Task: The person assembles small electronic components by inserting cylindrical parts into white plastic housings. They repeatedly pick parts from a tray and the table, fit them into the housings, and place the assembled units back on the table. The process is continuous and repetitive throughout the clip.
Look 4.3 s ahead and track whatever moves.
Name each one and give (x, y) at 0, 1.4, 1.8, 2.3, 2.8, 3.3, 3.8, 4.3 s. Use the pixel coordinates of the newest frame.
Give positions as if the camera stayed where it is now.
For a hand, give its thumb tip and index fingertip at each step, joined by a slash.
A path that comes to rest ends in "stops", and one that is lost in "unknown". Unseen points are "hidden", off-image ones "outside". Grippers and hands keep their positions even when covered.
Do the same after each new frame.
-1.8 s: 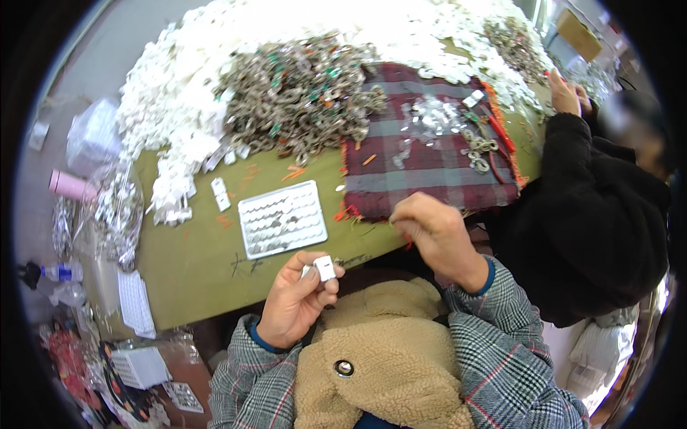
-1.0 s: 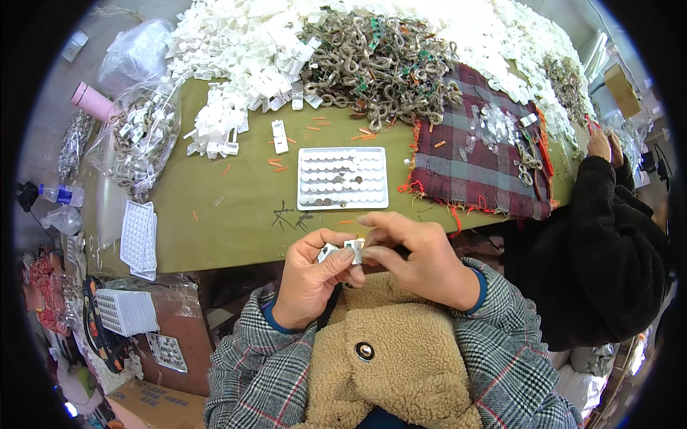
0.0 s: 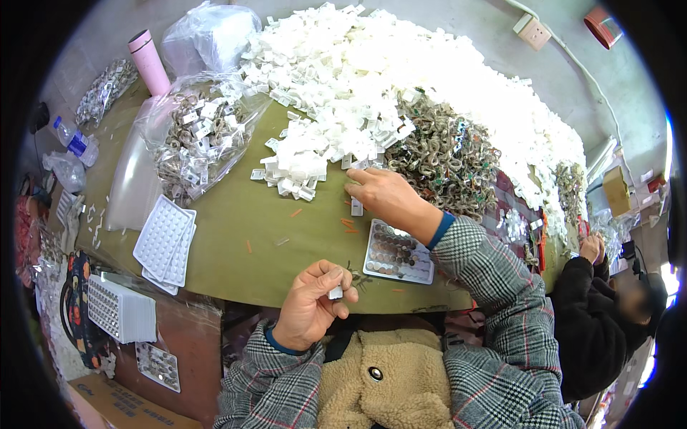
white plastic housing, closed: (335, 292) (369, 300) (389, 290) (386, 297) (383, 300) (381, 303) (382, 305) (378, 300)
white hinged plastic housing: (356, 204) (376, 292) (392, 275) (390, 286) (408, 333) (387, 295) (392, 298) (388, 289)
coiled wire with circuit board: hidden (444, 218) (421, 274) (415, 290) (442, 296) (426, 309) (410, 309) hidden
left hand: (329, 269)/(341, 273) (388, 303)/(391, 292) (404, 284)/(411, 276) (403, 295)/(408, 287) (424, 346)/(425, 334) (400, 308)/(399, 295) (398, 305)/(401, 293) (401, 300)/(398, 286)
right hand: (365, 197)/(352, 190) (450, 231)/(453, 228) (433, 293)/(434, 279) (427, 290)/(418, 282) (459, 274)/(449, 270) (431, 301)/(426, 298) (419, 308)/(419, 303) (411, 316)/(415, 296)

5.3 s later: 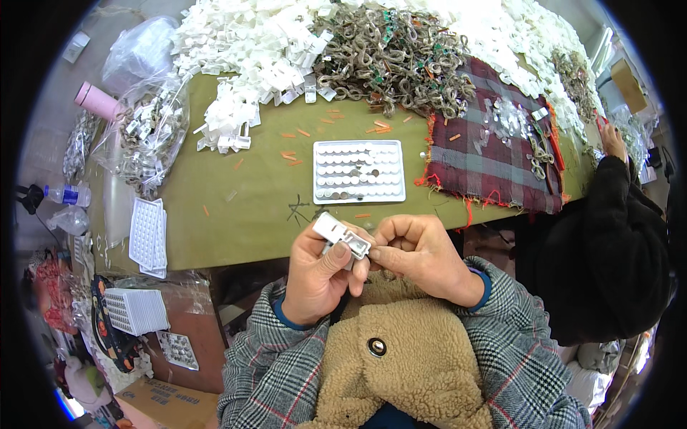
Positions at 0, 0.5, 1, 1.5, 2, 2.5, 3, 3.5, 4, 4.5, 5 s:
white plastic housing, closed: (327, 249) (342, 254) (321, 235) (316, 226) (314, 222) (321, 242) (322, 253) (322, 245) (304, 254) (312, 255) (320, 250)
white hinged plastic housing: (341, 236) (367, 235) (342, 225) (337, 218) (332, 211) (343, 220) (342, 227) (340, 218) (303, 225) (312, 224) (319, 218)
coiled wire with circuit board: hidden hidden (364, 235) (360, 229) (360, 224) hidden hidden hidden (343, 236) (349, 237) (357, 231)
left hand: (339, 243)/(355, 234) (368, 253)/(370, 246) (338, 235)/(349, 222) (331, 232)/(340, 222) (328, 224)/(339, 208) (335, 233)/(346, 220) (335, 243)/(349, 232) (338, 238)/(346, 228) (307, 234)/(315, 221) (313, 232)/(323, 220) (319, 227)/(330, 213)
right hand: (371, 251)/(372, 254) (376, 250)/(379, 242) (385, 192)/(377, 179) (391, 189)/(382, 177) (391, 181)/(380, 165) (367, 231)/(362, 219) (355, 251)/(343, 242) (356, 259)/(341, 231) (381, 205)/(380, 193) (368, 211)/(363, 198) (399, 186)/(394, 171)

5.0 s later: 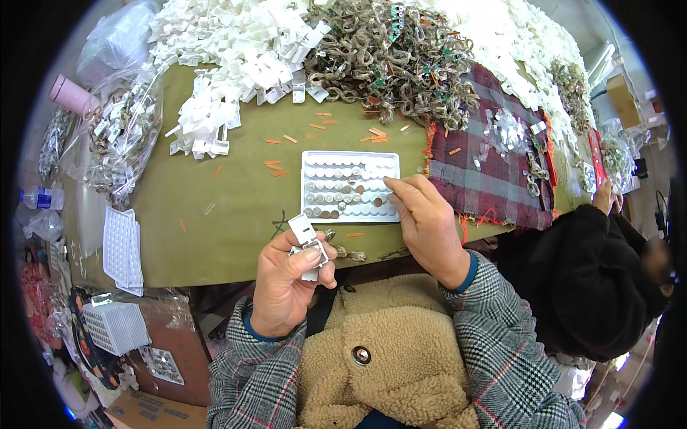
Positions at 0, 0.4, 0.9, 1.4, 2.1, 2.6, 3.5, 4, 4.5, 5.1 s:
white plastic housing, closed: (309, 275) (304, 256) (324, 277) (349, 277) hidden hidden (357, 255) (346, 260) (350, 248) hidden
white hinged plastic housing: (308, 239) (324, 238) (344, 252) (375, 260) (397, 253) (405, 255) (381, 256) (378, 256) (382, 245) hidden
coiled wire with circuit board: (350, 254) (355, 256) hidden hidden hidden (415, 279) (397, 277) hidden hidden hidden
left hand: (308, 250)/(319, 233) (318, 250)/(330, 230) (344, 271)/(350, 260) (378, 274)/(382, 265) (390, 245)/(393, 244) (399, 247)/(403, 244) (365, 255)/(379, 235) (364, 255)/(375, 237) (375, 242)/(382, 229) (140, 120)/(133, 110)
right hand: (392, 201)/(388, 185) (372, 241)/(368, 229) (367, 277)/(356, 265) (397, 249)/(388, 236) (402, 271)/(415, 256) (482, 176)/(479, 169) (409, 249)/(412, 241) (394, 253)/(396, 247) (394, 246)/(399, 241) (414, 230)/(413, 222)

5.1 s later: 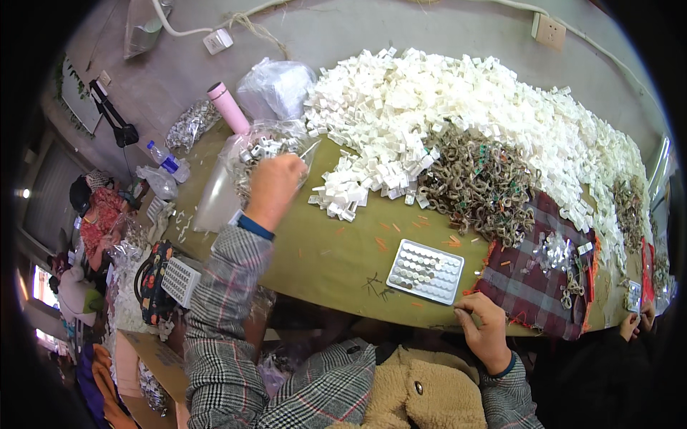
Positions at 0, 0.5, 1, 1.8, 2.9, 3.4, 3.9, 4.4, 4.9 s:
white hinged plastic housing: hidden hidden (373, 240) (448, 271) (497, 301) (496, 330) (480, 344) (442, 312) (398, 305)
coiled wire with circuit board: hidden hidden hidden (498, 262) (499, 328) (505, 344) (490, 342) (454, 340) (403, 337)
left hand: (297, 168)/(294, 158) (348, 220)/(347, 219) (364, 239)/(362, 235) (447, 286)/(452, 266) (496, 297)/(514, 288) (498, 333)/(510, 319) (473, 335)/(490, 326) (442, 325)/(442, 314) (392, 308)/(399, 304)
right hand: (459, 312)/(459, 305) (450, 313)/(451, 307) (516, 258)/(519, 254) (513, 263)/(504, 246) (515, 297)/(499, 301) (512, 318)/(500, 324) (488, 322)/(477, 324) (458, 324)/(457, 321) (408, 317)/(410, 318)

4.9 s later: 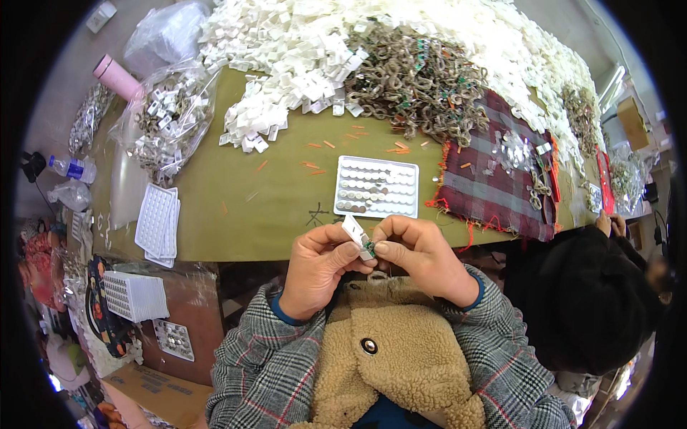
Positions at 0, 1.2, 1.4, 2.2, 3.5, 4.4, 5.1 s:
white hinged plastic housing: (359, 238) (413, 293) (414, 291) (393, 263) (370, 264) (414, 230) (379, 254)
coiled wire with circuit board: (376, 275) (431, 313) (431, 310) (422, 294) (393, 293) (436, 261) hidden
left hand: (353, 243)/(359, 235) (414, 307)/(416, 298) (419, 305)/(417, 296) (400, 277)/(398, 267) (375, 275)/(379, 260) (415, 240)/(418, 225) (385, 259)/(383, 244)
right hand: (375, 249)/(377, 250) (454, 328)/(452, 328) (459, 329)/(453, 324) (422, 305)/(421, 302) (420, 276)/(415, 268) (456, 359)/(452, 358) (398, 257)/(384, 229)

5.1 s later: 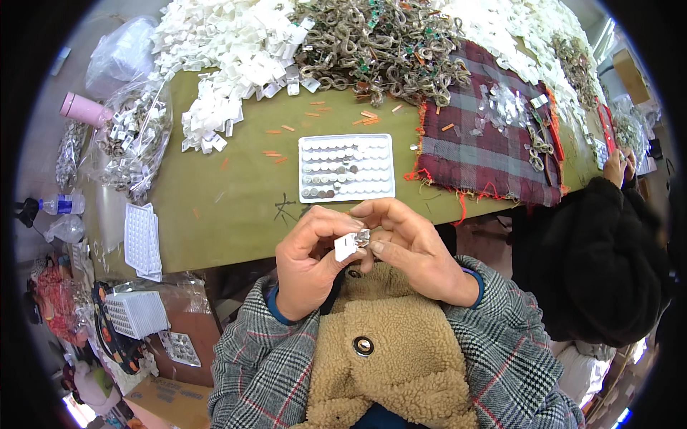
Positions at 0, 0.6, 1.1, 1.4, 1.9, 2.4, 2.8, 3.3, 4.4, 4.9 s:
white hinged plastic housing: (352, 243) (353, 243) (353, 246) (358, 250) (359, 230) (370, 230) (324, 208) (328, 205) (340, 219) (332, 221)
coiled wire with circuit board: hidden hidden (391, 281) (390, 273) (389, 259) (374, 243) (362, 231) (347, 216) hidden (352, 227)
left hand: (359, 249)/(355, 232) (367, 249)/(359, 232) (370, 258)/(362, 238) (373, 261)/(362, 241) (352, 238)/(370, 225) (370, 250)/(378, 235) (314, 219)/(333, 204) (316, 213)/(337, 200) (331, 230)/(346, 219) (332, 226)/(339, 216)
right hand: (374, 245)/(355, 214) (378, 250)/(383, 242) (384, 265)/(388, 254) (389, 255)/(393, 247) (393, 242)/(396, 234) (379, 248)/(384, 236) (376, 164)/(365, 149) (382, 154)/(373, 139) (360, 232)/(343, 212) (378, 154)/(371, 137)

